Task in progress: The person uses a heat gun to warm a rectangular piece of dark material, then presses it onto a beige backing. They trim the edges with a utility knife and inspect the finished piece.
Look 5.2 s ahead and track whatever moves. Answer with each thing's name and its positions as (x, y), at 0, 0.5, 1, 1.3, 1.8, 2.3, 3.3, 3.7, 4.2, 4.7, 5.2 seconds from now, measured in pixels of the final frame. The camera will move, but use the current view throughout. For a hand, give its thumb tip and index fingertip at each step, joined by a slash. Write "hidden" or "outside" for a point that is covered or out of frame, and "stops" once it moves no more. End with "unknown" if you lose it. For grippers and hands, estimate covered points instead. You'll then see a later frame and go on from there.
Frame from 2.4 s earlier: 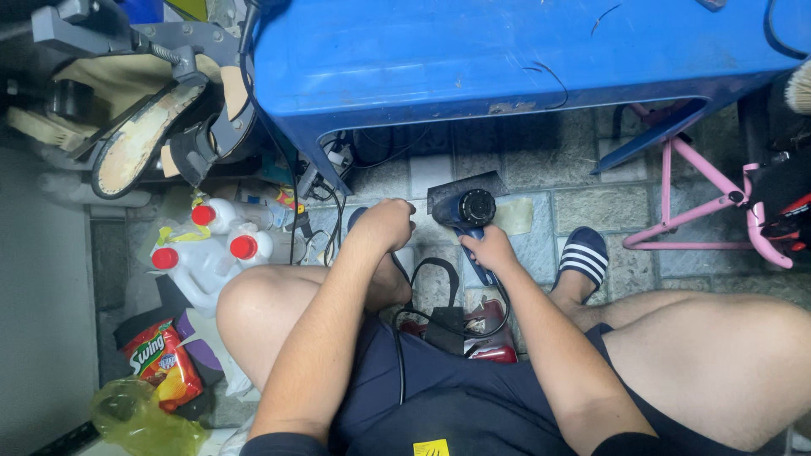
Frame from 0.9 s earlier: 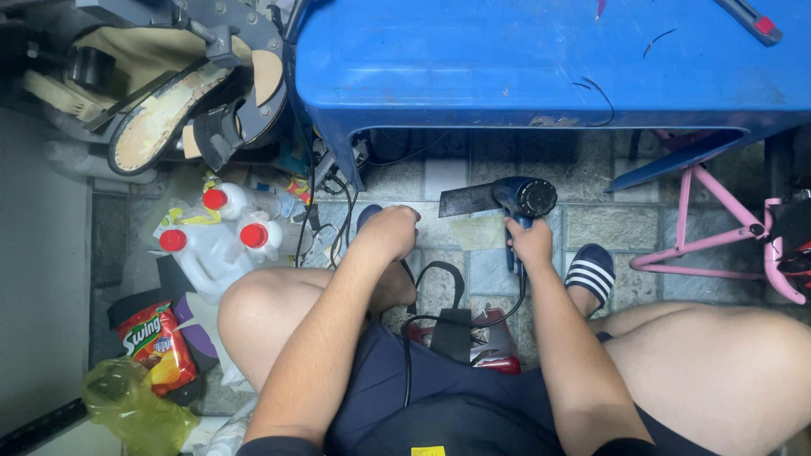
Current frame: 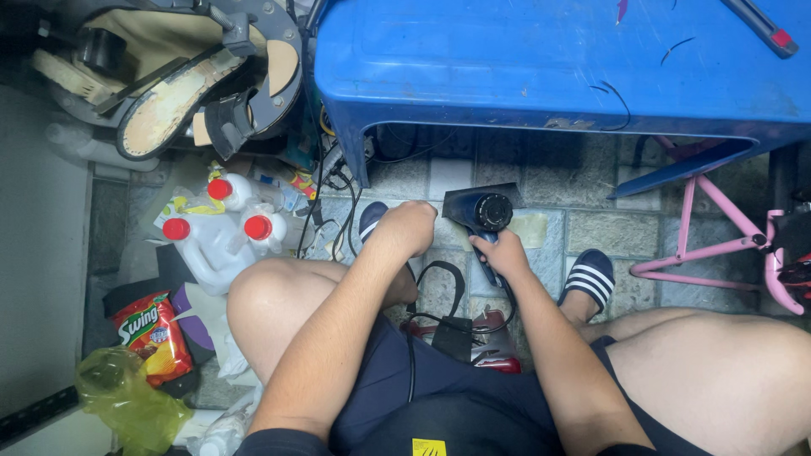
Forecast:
dark blue heat gun: (482, 217) (507, 223) (542, 217) (539, 210) (497, 195) (478, 203) (540, 206) (516, 192) (476, 195) (505, 209) (548, 212)
left hand: (412, 237)/(422, 227) (416, 236)/(426, 228) (416, 239)/(427, 228) (411, 237)/(421, 228) (404, 236)/(414, 229) (406, 243)/(415, 233) (418, 243)/(425, 234) (414, 238)/(420, 232) (409, 240)/(415, 233) (418, 243)/(425, 234) (464, 254)/(459, 252)
right hand: (471, 239)/(481, 244) (498, 242)/(506, 246) (526, 234)/(535, 241) (522, 224)/(531, 234) (481, 210)/(490, 219) (469, 223)/(481, 225) (524, 223)/(536, 231) (499, 206)/(510, 214) (465, 213)/(476, 219) (492, 226)/(500, 232) (531, 226)/(541, 234)

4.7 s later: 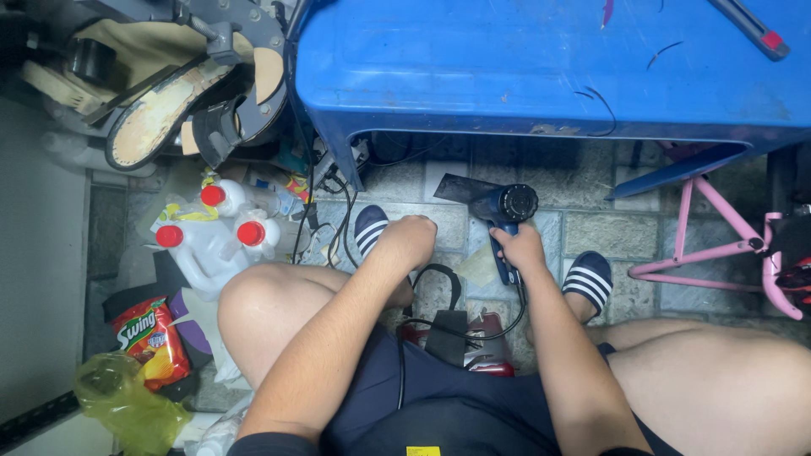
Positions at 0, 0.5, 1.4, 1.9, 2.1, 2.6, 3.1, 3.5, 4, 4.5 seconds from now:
dark blue heat gun: (504, 210) (549, 213) (532, 210) (515, 209) (524, 213) (541, 216) (517, 204) (498, 193) (479, 194) (471, 194)
beige backing sheet: (484, 262) (484, 262) (485, 236) (482, 240) stops
left hand: (415, 247)/(422, 238) (464, 256)/(459, 253) (469, 228)/(454, 222) (451, 240)/(455, 234) (458, 256)/(458, 252) (433, 267)/(443, 248) (440, 267)/(444, 256) (447, 294)/(449, 285) stops
right hand: (491, 228)/(500, 234) (531, 228)/(542, 236) (515, 225)/(517, 238) (501, 228)/(506, 237) (509, 231)/(516, 242) (520, 232)/(529, 241) (501, 220)/(511, 228) (482, 211)/(490, 222) (463, 211)/(472, 219) (456, 212)/(466, 221)

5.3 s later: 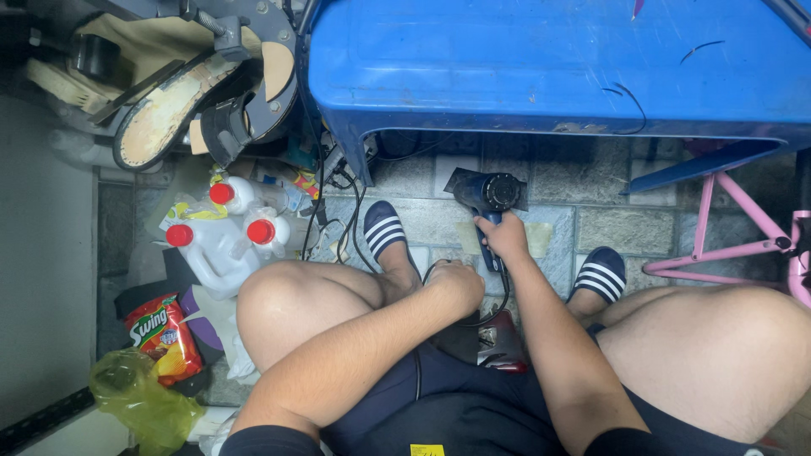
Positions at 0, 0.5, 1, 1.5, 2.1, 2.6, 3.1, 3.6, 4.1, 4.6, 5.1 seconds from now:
dark blue heat gun: (488, 199) (505, 213) (534, 231) (555, 241) (557, 216) (490, 186) (483, 187) (560, 219) (538, 235) (507, 259) (583, 240)
left hand: (463, 304)/(469, 290) (467, 305)/(471, 291) (473, 306)/(476, 290) (473, 308)/(477, 293) (468, 308)/(472, 293) (463, 310)/(468, 293) (459, 309)/(464, 294) (464, 322)/(473, 304) (462, 319)/(469, 300) (466, 324)/(472, 308) (446, 246)/(444, 237)
right hand: (476, 217)/(487, 222) (487, 226)/(497, 233) (507, 235)/(516, 242) (524, 238)/(534, 246) (532, 219)/(542, 228) (489, 203)/(498, 212) (481, 207)/(492, 213) (543, 227)/(555, 237) (520, 241)/(532, 248) (492, 263)/(500, 264) (564, 257)/(577, 237)

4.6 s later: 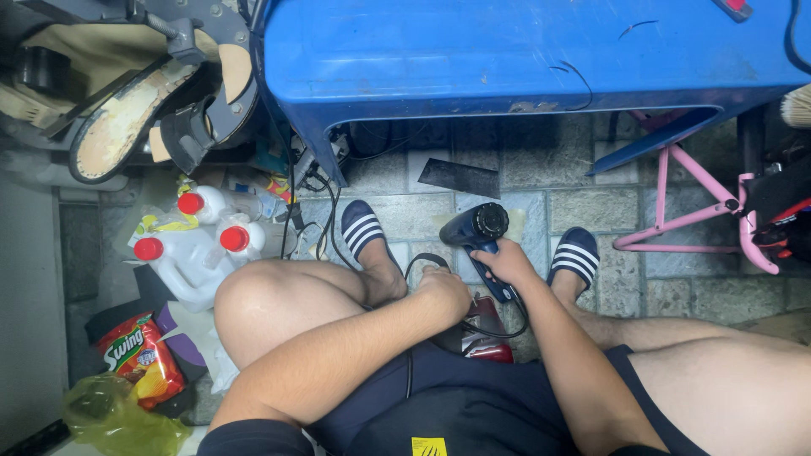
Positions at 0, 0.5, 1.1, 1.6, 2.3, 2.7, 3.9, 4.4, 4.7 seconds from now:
dark blue heat gun: (478, 232) (547, 212) (570, 152) (553, 174) stops
dark rectangular piece of material: (460, 177) (460, 177) (460, 177) (471, 187) (486, 201) (587, 182) (756, 320) (631, 303) (625, 274)
beige backing sheet: (497, 225) (497, 225) (482, 223) (470, 227) (478, 216) (506, 238) (462, 303) (505, 327) (500, 335)
left hand: (451, 313)/(455, 298) (427, 244)/(425, 236) (443, 236)/(432, 240) (443, 243)/(416, 244) (453, 219)/(448, 220) (490, 220)/(491, 212) (442, 282)/(396, 209) (478, 266)/(457, 251) (469, 245)/(456, 245)
right hand: (471, 253)/(480, 255) (540, 243)/(550, 223) (540, 197)/(557, 182) (477, 198)/(483, 186) (481, 183)/(487, 168) (627, 217)/(587, 194) (737, 329)/(769, 244) (591, 336)/(557, 273) (573, 343)/(552, 294)

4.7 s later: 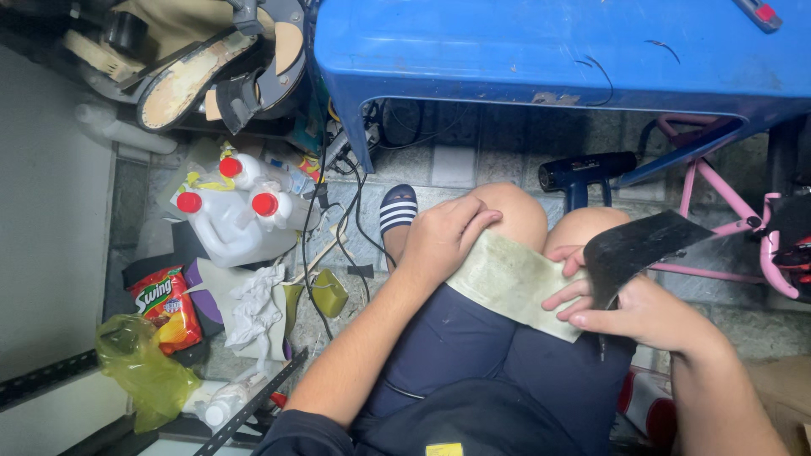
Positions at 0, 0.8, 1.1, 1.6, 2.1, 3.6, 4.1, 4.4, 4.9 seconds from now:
dark rectangular piece of material: (636, 250) (708, 266) (546, 272) (527, 269) (520, 264) (515, 264) (513, 263) (508, 261) (524, 258)
beige backing sheet: (517, 282) (545, 272) (522, 267) (511, 264) (510, 263) (513, 264) (513, 264) (507, 261) (524, 258)
left hand: (495, 215)/(482, 215) (488, 254)/(483, 221) (479, 246)/(483, 220) (466, 243)/(470, 198) (464, 244)/(467, 196) (486, 255)/(483, 225) (493, 246)/(483, 228) (481, 224)/(479, 209) (510, 249)/(513, 229)
right hand: (578, 318)/(565, 274) (594, 323)/(681, 203) (555, 322)/(556, 247) (536, 317)/(525, 252) (529, 311)/(518, 246) (521, 308)/(513, 244) (513, 310)/(513, 245) (538, 286)/(528, 248) (540, 281)/(535, 238)

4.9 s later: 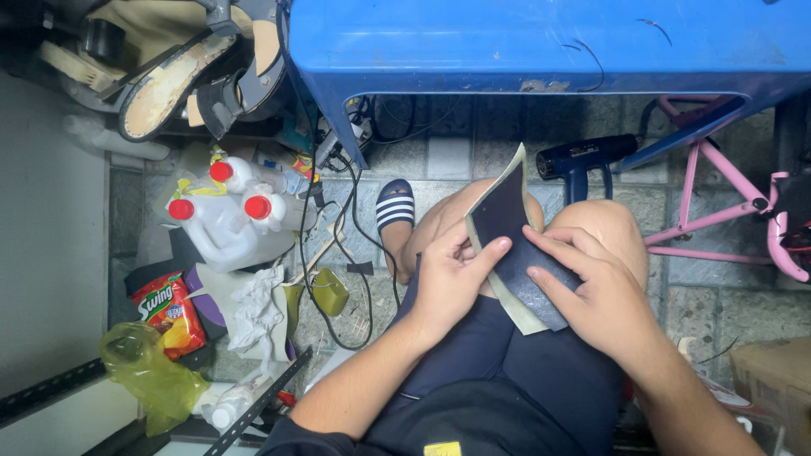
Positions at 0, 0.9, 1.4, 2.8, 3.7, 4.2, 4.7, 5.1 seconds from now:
dark rectangular piece of material: (518, 251) (512, 216) (506, 208) (513, 211) (537, 275) (556, 287) (607, 280) (637, 294)
beige backing sheet: (516, 253) (511, 217) (504, 210) (513, 212) (537, 275) (556, 287) (606, 281) (637, 295)
left hand: (500, 244)/(503, 222) (502, 222)/(514, 215) (479, 199)/(506, 199) (500, 189)/(508, 184) (502, 242)/(519, 208) (518, 255)/(528, 252) (584, 251)/(573, 182) (651, 269)/(636, 207)
right hand: (533, 277)/(526, 232) (530, 260)/(530, 210) (534, 266)/(544, 203) (532, 275)/(524, 245) (562, 276)/(555, 264) (587, 269)/(599, 266) (651, 250)/(668, 252) (678, 252)/(665, 212)

